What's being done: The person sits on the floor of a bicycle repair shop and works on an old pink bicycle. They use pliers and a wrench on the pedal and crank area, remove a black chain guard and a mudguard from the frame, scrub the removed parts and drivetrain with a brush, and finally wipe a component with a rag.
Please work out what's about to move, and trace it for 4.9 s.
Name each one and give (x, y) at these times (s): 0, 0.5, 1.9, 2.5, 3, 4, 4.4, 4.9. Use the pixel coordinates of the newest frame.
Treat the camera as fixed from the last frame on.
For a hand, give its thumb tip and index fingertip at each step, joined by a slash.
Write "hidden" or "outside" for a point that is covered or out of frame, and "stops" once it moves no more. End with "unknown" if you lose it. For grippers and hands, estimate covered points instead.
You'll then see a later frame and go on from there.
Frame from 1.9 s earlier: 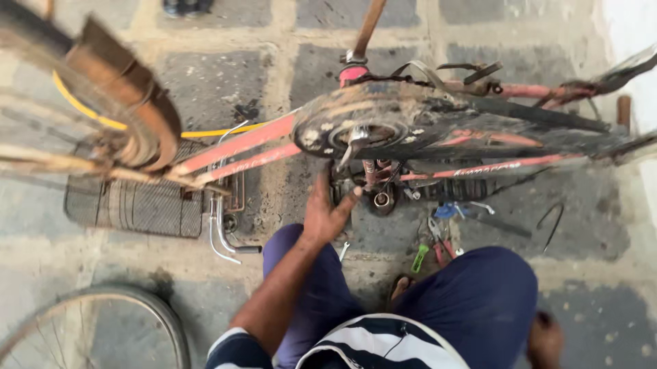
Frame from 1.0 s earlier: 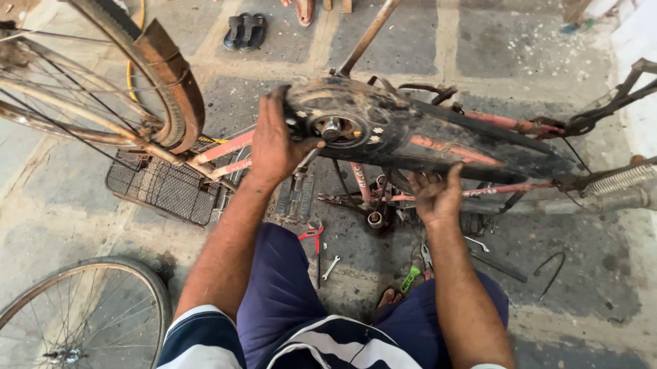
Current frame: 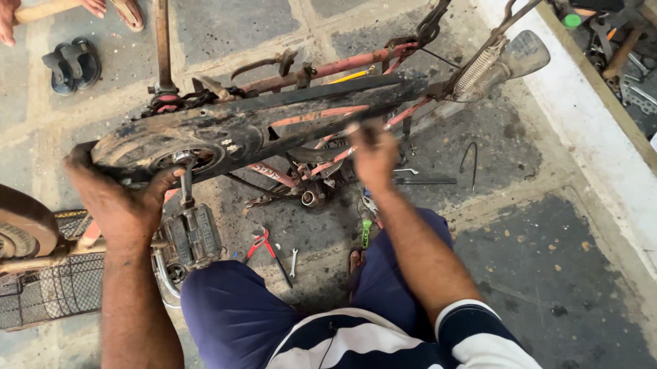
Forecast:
black chain guard: (251, 128) (260, 134) (231, 151) (214, 161) (226, 146) (227, 144) (227, 143) (222, 149)
left hand: (178, 178)/(85, 155) (181, 180)/(81, 169) (340, 124)/(330, 79) (394, 113)/(374, 92) (370, 106)/(378, 89) (365, 108)/(374, 94) (369, 109)/(375, 93) (371, 104)/(379, 89)
right hand: (352, 126)/(359, 128) (412, 80)/(425, 73) (401, 126)/(389, 126) (408, 116)/(368, 96) (403, 113)/(375, 107) (359, 121)/(370, 113) stops

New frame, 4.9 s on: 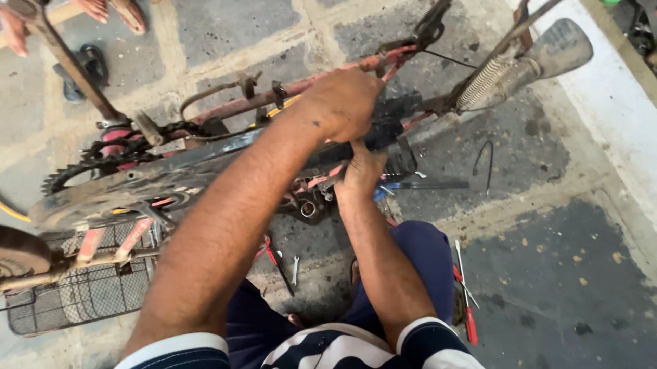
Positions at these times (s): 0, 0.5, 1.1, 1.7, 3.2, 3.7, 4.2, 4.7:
black chain guard: (200, 169) (204, 164) (290, 140) (234, 131) (283, 216) (270, 291) (362, 222) (366, 217)
left hand: (357, 117)/(367, 98) (362, 123)/(365, 105) (342, 128)/(346, 72) (94, 206)/(38, 169) (166, 289)/(147, 276) (231, 326)/(213, 312) (270, 270)/(277, 261) (290, 275)/(282, 236)
right hand: (354, 132)/(365, 122) (376, 127)/(371, 111) (400, 124)/(374, 89) (393, 116)/(368, 78) (323, 207)/(316, 211) (309, 274)/(300, 252) (394, 257)/(383, 252) (393, 284)/(386, 257)

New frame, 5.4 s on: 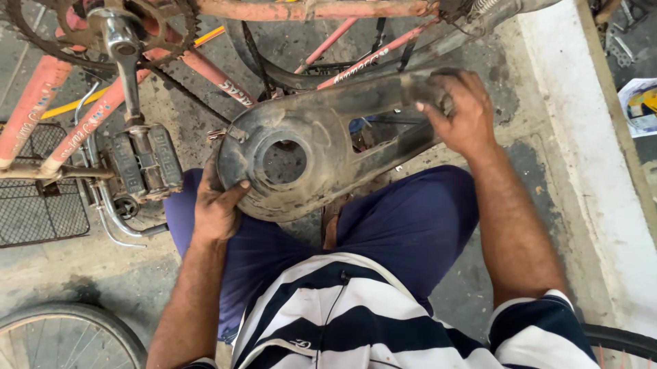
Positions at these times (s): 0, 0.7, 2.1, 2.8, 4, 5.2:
black chain guard: (334, 138) (291, 165) (236, 180) (254, 160) stops
green-handled scraper: (336, 170) (336, 170) hidden (312, 136) (306, 143) (280, 157)
left hand: (250, 186)/(231, 143) (220, 192)/(200, 162) (158, 191)/(160, 176) (154, 161)/(163, 152) (187, 169)/(177, 167) (189, 165)/(182, 168)
right hand: (422, 106)/(433, 82) (456, 129)/(462, 120) (385, 178)/(381, 166) (329, 148)/(328, 124) (321, 155)/(321, 135) (308, 162)/(297, 141)

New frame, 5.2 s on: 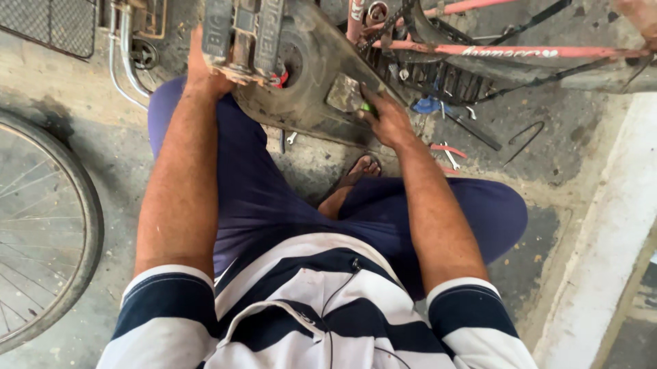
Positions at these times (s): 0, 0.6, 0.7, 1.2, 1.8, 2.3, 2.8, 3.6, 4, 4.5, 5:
black chain guard: (313, 87) (315, 84) (318, 81) (322, 79) (312, 82) (318, 79) (311, 90) (332, 88) (340, 87) (340, 92) (345, 87)
green-handled scraper: (351, 98) (350, 96) (357, 100) (377, 99) (345, 69) (371, 84) (346, 73) (343, 63) (393, 80) (387, 80) (375, 62)
left hand: (246, 47)/(236, 47) (251, 49)/(243, 43) (251, 57)/(242, 43) (248, 56)/(240, 49) (261, 59)/(254, 52) (265, 57)/(255, 46) (268, 62)/(265, 46) (263, 68)/(254, 46) (264, 68)/(255, 46) (262, 70)/(252, 51) (267, 73)/(255, 43)
right hand: (365, 117)/(367, 89) (365, 117)/(368, 88) (369, 116)/(374, 87) (377, 114)/(382, 86) (358, 90)/(368, 58) (369, 100)/(377, 68) (362, 97)/(372, 67) (348, 87)/(363, 60) (394, 97)/(410, 76) (401, 99)/(403, 77) (393, 86)/(396, 58)

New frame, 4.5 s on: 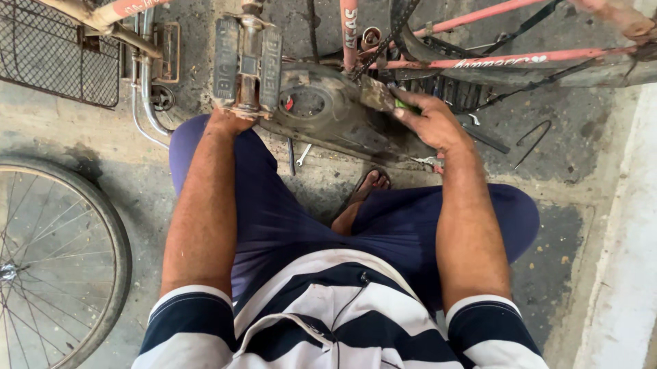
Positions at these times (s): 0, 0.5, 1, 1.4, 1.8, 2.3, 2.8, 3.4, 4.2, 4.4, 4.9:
black chain guard: (339, 115) (342, 109) (344, 112) (338, 109) (339, 109) (340, 110) (299, 95) (175, 172) (271, 174) stops
green-handled scraper: (384, 98) (370, 83) (416, 133) (391, 123) (374, 116) (391, 120) (381, 106) (406, 113) (408, 30) (400, 5) outside
bicycle crank with pedal and chainring: (250, 15) (250, 15) (250, 15) (250, 15) (250, 15) (250, 15) (250, 15) (250, 15) (250, 15) outside outside
left hand: (267, 100)/(256, 85) (271, 102)/(258, 77) (270, 100)/(273, 70) (267, 101)/(263, 69) (267, 101)/(255, 68) (266, 100)/(255, 76) (205, 43)/(200, 27) (91, 154)/(84, 161) (211, 56)/(173, 23) (311, 47)/outside (322, 62)/outside
right hand: (399, 114)/(400, 94) (390, 104)/(390, 77) (430, 143)/(434, 128) (408, 138)/(406, 118) (394, 130)/(391, 116) (403, 128)/(402, 122) (389, 114)/(392, 105) (403, 123)/(408, 117) (401, 69)/(434, 21) (394, 45)/outside (384, 37)/outside

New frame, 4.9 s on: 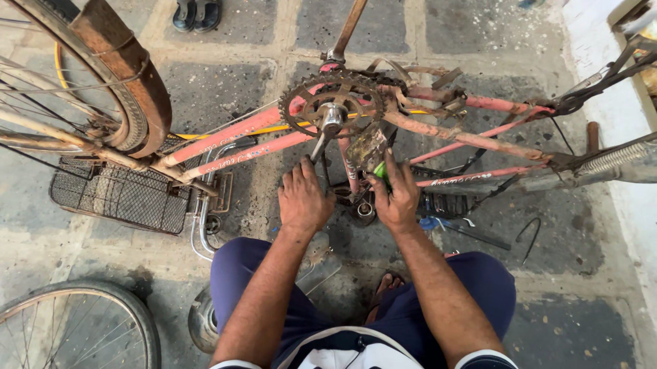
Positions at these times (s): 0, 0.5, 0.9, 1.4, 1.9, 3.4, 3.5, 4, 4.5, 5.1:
green-handled scraper: (371, 155) (385, 149) (375, 157) (376, 150) (384, 152) (378, 111) (382, 113) (369, 101) (404, 129) (396, 142)
bicycle crank with pedal and chainring: (323, 140) (325, 139) (325, 142) (326, 141) (324, 138) (313, 126) (305, 122) (289, 95) (291, 97) (290, 104)
left hand: (333, 194)/(301, 157) (331, 195)/(300, 156) (333, 195)/(301, 157) (338, 195)/(305, 159) (325, 194)/(299, 158) (281, 174)/(264, 135) (271, 162)/(249, 122) (219, 89)/(209, 45) (226, 89)/(196, 42) (224, 109)/(195, 63)
right hand: (371, 176)/(389, 150) (384, 166)/(402, 140) (376, 177)/(393, 152) (376, 168)/(394, 144) (387, 173)/(401, 147) (401, 139)/(400, 99) (402, 139)/(403, 97) (395, 129)/(387, 85) (418, 150)/(417, 113) (407, 165)/(410, 132)

